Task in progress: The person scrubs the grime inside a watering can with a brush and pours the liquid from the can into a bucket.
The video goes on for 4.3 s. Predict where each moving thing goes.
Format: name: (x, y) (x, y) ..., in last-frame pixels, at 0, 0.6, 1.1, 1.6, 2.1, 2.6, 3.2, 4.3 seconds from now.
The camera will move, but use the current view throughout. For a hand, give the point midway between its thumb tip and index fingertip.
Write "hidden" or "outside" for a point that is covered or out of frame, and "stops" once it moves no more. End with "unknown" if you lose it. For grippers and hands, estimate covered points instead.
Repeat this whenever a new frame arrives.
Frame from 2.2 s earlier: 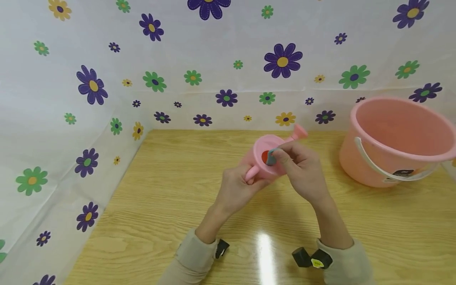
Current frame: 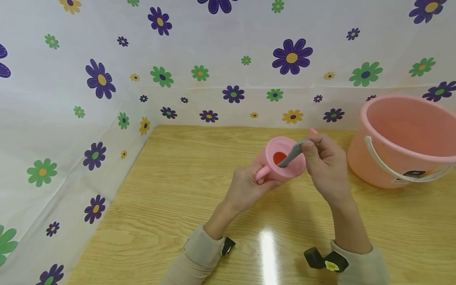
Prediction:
left hand: (260, 180) (263, 180) (265, 178) (265, 181) (261, 183) (268, 176) stops
right hand: (290, 145) (277, 153) (276, 155) (283, 151) (290, 148) (277, 155) (279, 151) (277, 139)

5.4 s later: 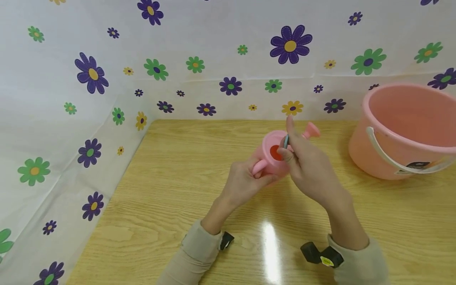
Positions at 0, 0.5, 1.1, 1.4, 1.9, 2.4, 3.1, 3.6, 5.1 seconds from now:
left hand: (261, 173) (264, 166) (264, 168) (264, 165) (260, 175) (264, 164) (265, 169) stops

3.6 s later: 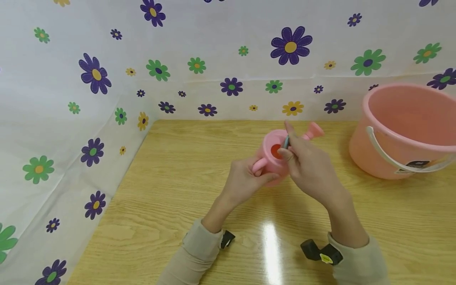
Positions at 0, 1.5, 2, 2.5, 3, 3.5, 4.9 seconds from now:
left hand: (266, 168) (265, 171) (267, 168) (261, 176) stops
right hand: (271, 138) (272, 141) (273, 140) (274, 139) (279, 139) stops

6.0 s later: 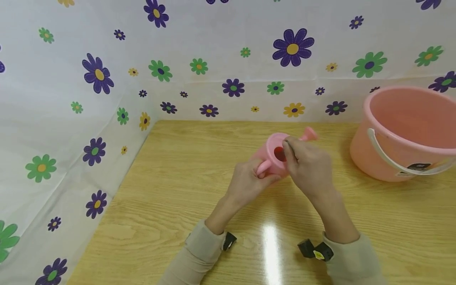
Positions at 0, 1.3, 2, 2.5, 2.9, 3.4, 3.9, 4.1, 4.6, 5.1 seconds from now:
gray-blue cleaning brush: (285, 153) (276, 146) (277, 146) (281, 145) (282, 145) (285, 143) stops

